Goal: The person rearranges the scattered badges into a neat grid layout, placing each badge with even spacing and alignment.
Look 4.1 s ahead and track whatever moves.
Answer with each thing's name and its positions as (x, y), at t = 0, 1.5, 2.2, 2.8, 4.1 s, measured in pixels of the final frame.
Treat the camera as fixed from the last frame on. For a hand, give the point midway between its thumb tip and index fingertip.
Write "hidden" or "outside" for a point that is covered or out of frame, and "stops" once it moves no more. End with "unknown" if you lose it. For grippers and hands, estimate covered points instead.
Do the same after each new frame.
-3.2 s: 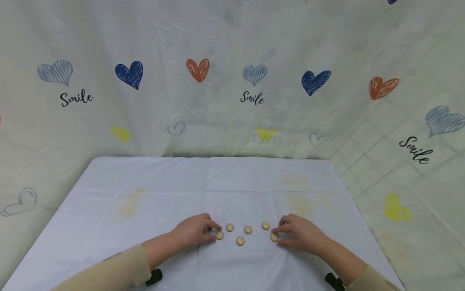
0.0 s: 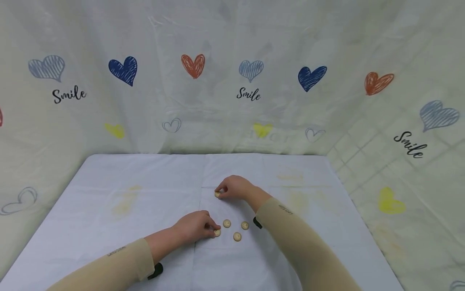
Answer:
round gold badge: (262, 221) (262, 221) (262, 221) (262, 221) (242, 196)
right hand: (223, 196) (264, 214) (269, 223) (268, 225) (247, 198)

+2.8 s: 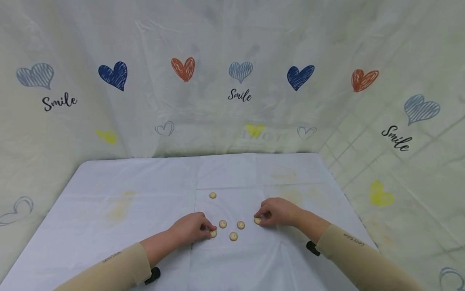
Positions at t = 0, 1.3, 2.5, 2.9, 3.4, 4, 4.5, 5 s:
round gold badge: (258, 220) (237, 196) (234, 193) stops
round gold badge: (240, 225) (240, 225) (240, 225) (240, 225) (240, 225) (241, 225) (241, 223) (247, 211)
right hand: (264, 223) (243, 198) (243, 193) (250, 208) (252, 220) (247, 228) (247, 225) (254, 213)

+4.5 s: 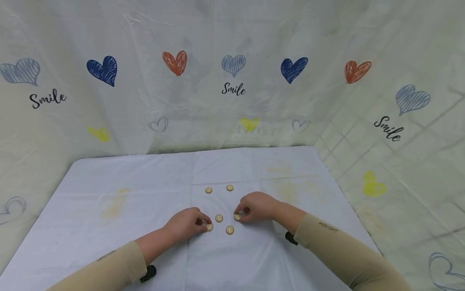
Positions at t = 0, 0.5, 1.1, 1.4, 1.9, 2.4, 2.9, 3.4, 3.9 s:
round gold badge: (238, 217) (243, 204) (252, 185) stops
right hand: (244, 218) (250, 207) (259, 187) (258, 188) (258, 187) (255, 197) (240, 223) (235, 233) (235, 234)

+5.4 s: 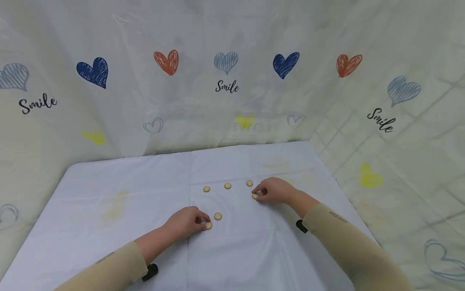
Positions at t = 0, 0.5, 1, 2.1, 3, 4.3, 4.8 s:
round gold badge: (218, 216) (218, 216) (218, 216) (217, 216) (223, 204) (230, 196) (230, 197)
right hand: (262, 198) (256, 197) (238, 208) (222, 218) (228, 206) (235, 198) (235, 195)

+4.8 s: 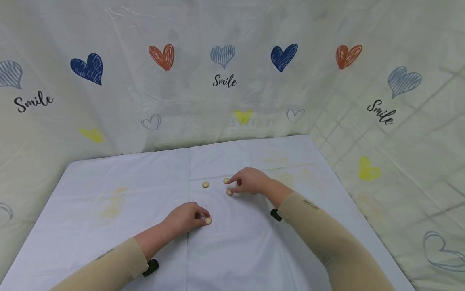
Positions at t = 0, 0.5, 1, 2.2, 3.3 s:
round gold badge: (208, 221) (208, 220) (208, 220) (209, 220) (207, 211)
right hand: (234, 190) (253, 188) (261, 190) stops

